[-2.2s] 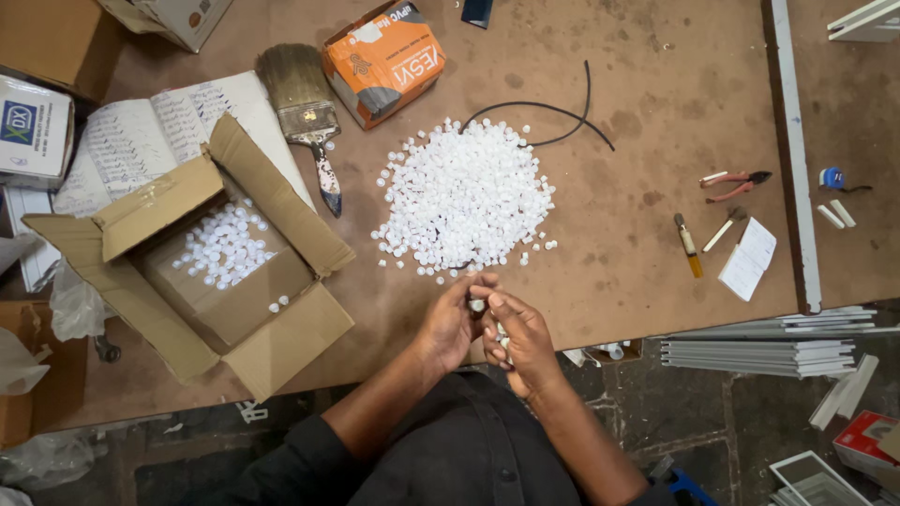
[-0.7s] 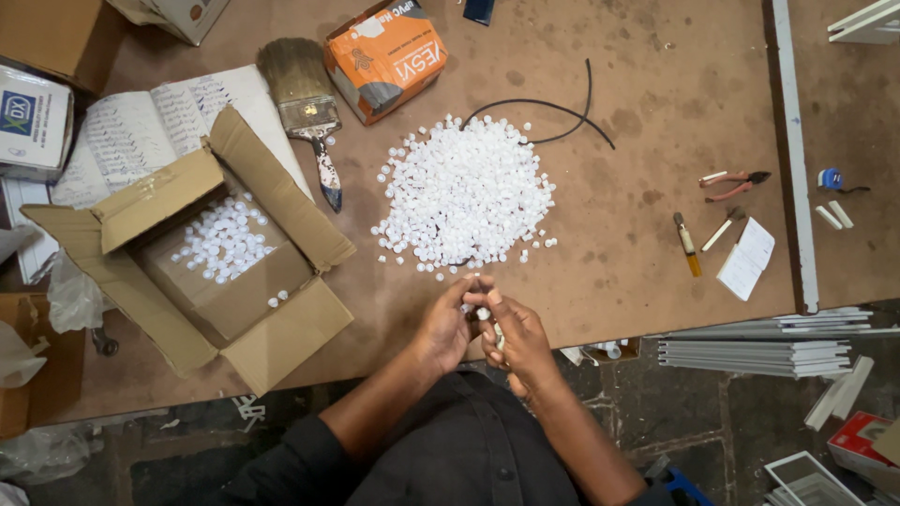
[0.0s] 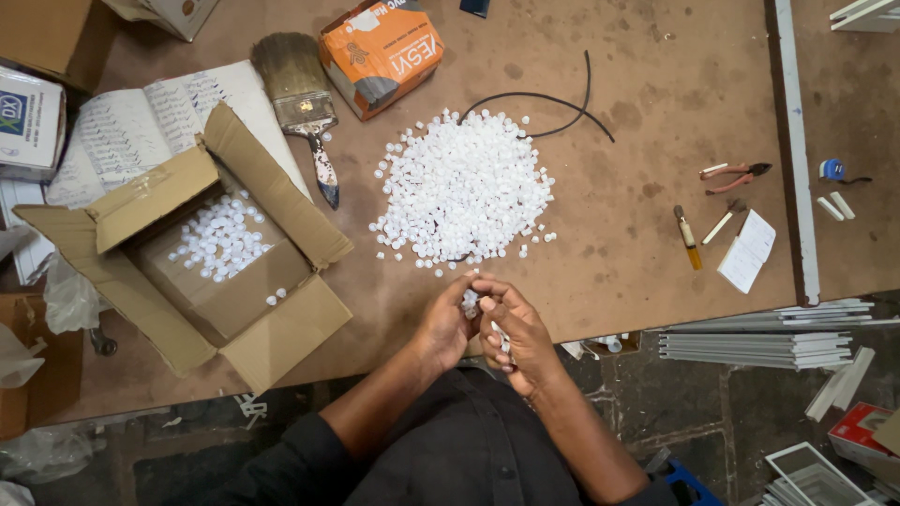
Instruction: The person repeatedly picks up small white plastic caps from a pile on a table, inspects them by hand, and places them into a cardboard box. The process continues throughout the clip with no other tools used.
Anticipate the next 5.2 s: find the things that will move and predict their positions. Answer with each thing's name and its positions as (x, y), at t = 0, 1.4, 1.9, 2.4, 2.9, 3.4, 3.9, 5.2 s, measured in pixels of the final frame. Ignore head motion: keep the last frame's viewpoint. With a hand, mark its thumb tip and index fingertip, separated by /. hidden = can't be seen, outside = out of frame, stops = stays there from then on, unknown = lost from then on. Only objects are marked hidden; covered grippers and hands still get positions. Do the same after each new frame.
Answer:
right hand: (489, 301)/(478, 290) (502, 309)/(489, 297) (501, 308)/(489, 295) (483, 297)/(472, 295) (501, 294)/(488, 293) (510, 297)/(495, 296) (490, 290)/(476, 307) (507, 302)/(491, 307)

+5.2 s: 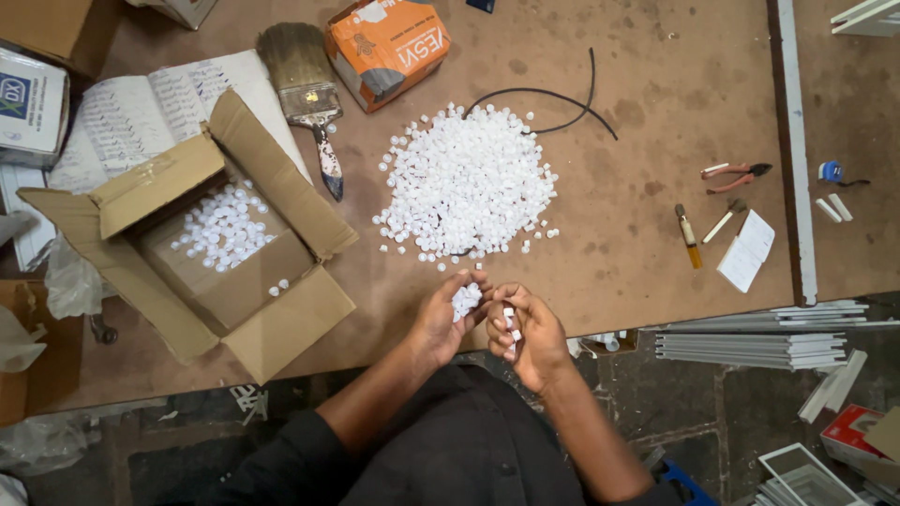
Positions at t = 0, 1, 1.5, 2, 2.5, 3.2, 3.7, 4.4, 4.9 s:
handful of white plastic caps: (465, 299) (467, 302) (464, 303) (464, 302) (461, 296) (433, 290) (218, 228) hidden hidden
left hand: (462, 273)/(482, 277) (463, 276)/(483, 279) (459, 276)/(479, 280) (456, 270)/(478, 278) (457, 268)/(476, 276) (432, 252)/(445, 265) (173, 198)/(185, 199) (363, 353)/(366, 344) (460, 370)/(449, 360)
right hand: (515, 292)/(499, 297) (496, 299)/(486, 300) (520, 299)/(498, 302) (533, 305)/(526, 291) (489, 321)/(468, 291) (469, 304)/(475, 277) (487, 319)/(485, 308) (537, 175)/(550, 130) (548, 162)/(557, 158)

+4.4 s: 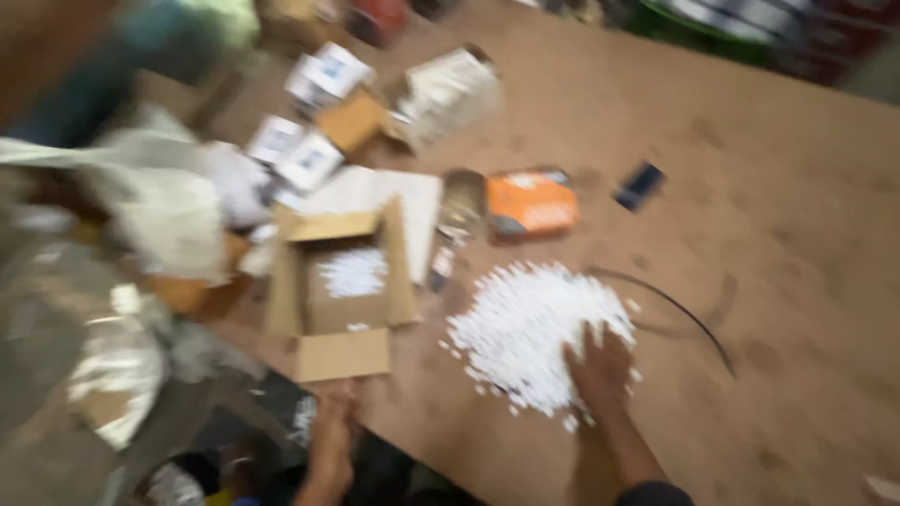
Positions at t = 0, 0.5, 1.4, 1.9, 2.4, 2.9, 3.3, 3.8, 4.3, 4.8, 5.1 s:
handful of white plastic caps: hidden (592, 342) (609, 496) (599, 505) outside outside outside (579, 497) (485, 398) (442, 365) (435, 361)
left hand: (344, 386)/(353, 383) (399, 455)/(401, 444) (495, 438)/(498, 443) (514, 430)/(531, 435) (508, 423)/(519, 431) (508, 416)/(537, 422) (511, 426)/(528, 425) (506, 419)/(531, 426) (479, 380)/(502, 385) (448, 350)/(468, 361) (441, 344)/(463, 357)
right hand: (559, 336)/(587, 306) (575, 330)/(588, 333) (617, 444)/(602, 453) (607, 460)/(579, 460) (586, 470)/(564, 475) (536, 469)/(524, 449) (592, 470)/(573, 477) (588, 459)/(570, 469) (532, 409)/(517, 416) (476, 383)/(464, 379) (456, 375)/(452, 370)

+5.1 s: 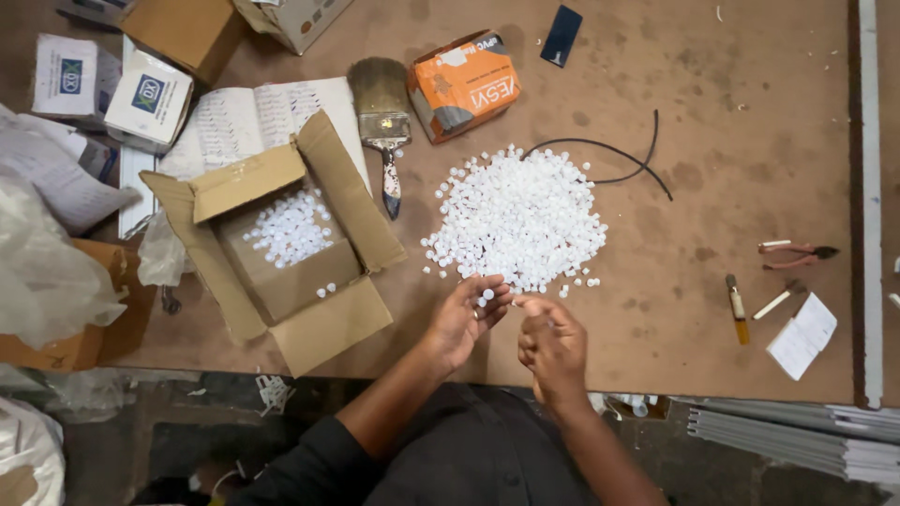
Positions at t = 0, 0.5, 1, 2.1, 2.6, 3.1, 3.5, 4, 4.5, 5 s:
handful of white plastic caps: (485, 298) (522, 342) (486, 319) (487, 321) (487, 314) (488, 317) (480, 311) (491, 321) (485, 312) (481, 313)
left hand: (475, 277)/(500, 280) (474, 276)/(496, 281) (484, 289)/(507, 293) (487, 293)/(508, 297) (485, 287)/(504, 290) (488, 293)/(510, 297) (479, 286)/(500, 287) (487, 289)/(510, 293) (485, 285)/(505, 288) (483, 287)/(501, 289)
right hand: (534, 306)/(519, 301) (536, 312)/(508, 311) (514, 310)/(492, 312) (519, 316)/(513, 321) (534, 323)/(526, 320) (500, 315)/(491, 315) (541, 336)/(539, 321) (511, 304)/(494, 316) (527, 313)/(517, 317) (537, 333)/(533, 325)

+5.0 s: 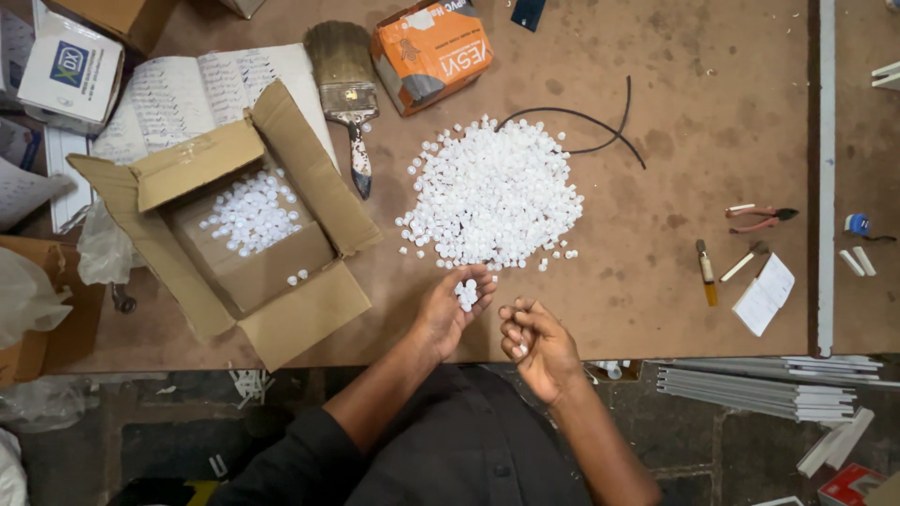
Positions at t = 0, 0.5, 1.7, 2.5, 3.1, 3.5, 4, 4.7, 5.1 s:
handful of white plastic caps: (465, 294) (473, 295) (462, 304) (444, 315) (481, 371) (492, 359) (532, 325) (535, 336) (486, 329)
handful of white plastic caps: hidden hidden hidden hidden (552, 218) (579, 236) (589, 279) (607, 357) (544, 352)
left hand: (466, 266)/(485, 267) (472, 265)/(492, 268) (463, 272)/(484, 273) (439, 281)/(448, 297) (462, 344)/(475, 350) (478, 333)/(488, 337) (523, 300)/(537, 303) (528, 312)/(538, 313) (475, 296)/(489, 300)
right hand: (524, 311)/(520, 303) (508, 300)/(502, 298) (514, 301)/(507, 292) (525, 247)/(540, 216) (533, 221)/(546, 219) (569, 207)/(557, 210) (565, 295)/(549, 313) (591, 320)/(571, 334) (524, 317)/(508, 323)

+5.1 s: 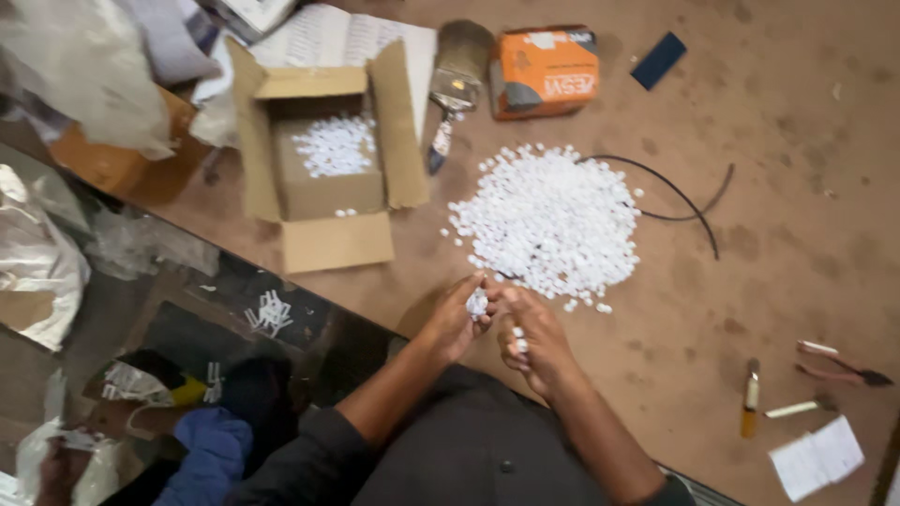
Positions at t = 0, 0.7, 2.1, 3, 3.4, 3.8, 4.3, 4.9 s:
handful of white plastic caps: (519, 340) (497, 314) (517, 318) (478, 264) stops
left hand: (479, 266)/(491, 277) (320, 94)/(314, 79) (490, 234)/(505, 251) stops
right hand: (514, 297)/(497, 300) (507, 290)/(495, 288) (527, 294)/(519, 289) (498, 273)/(474, 279) (509, 270)/(494, 267) (509, 268)/(495, 265) (501, 278)/(490, 275) (479, 274)/(473, 245)

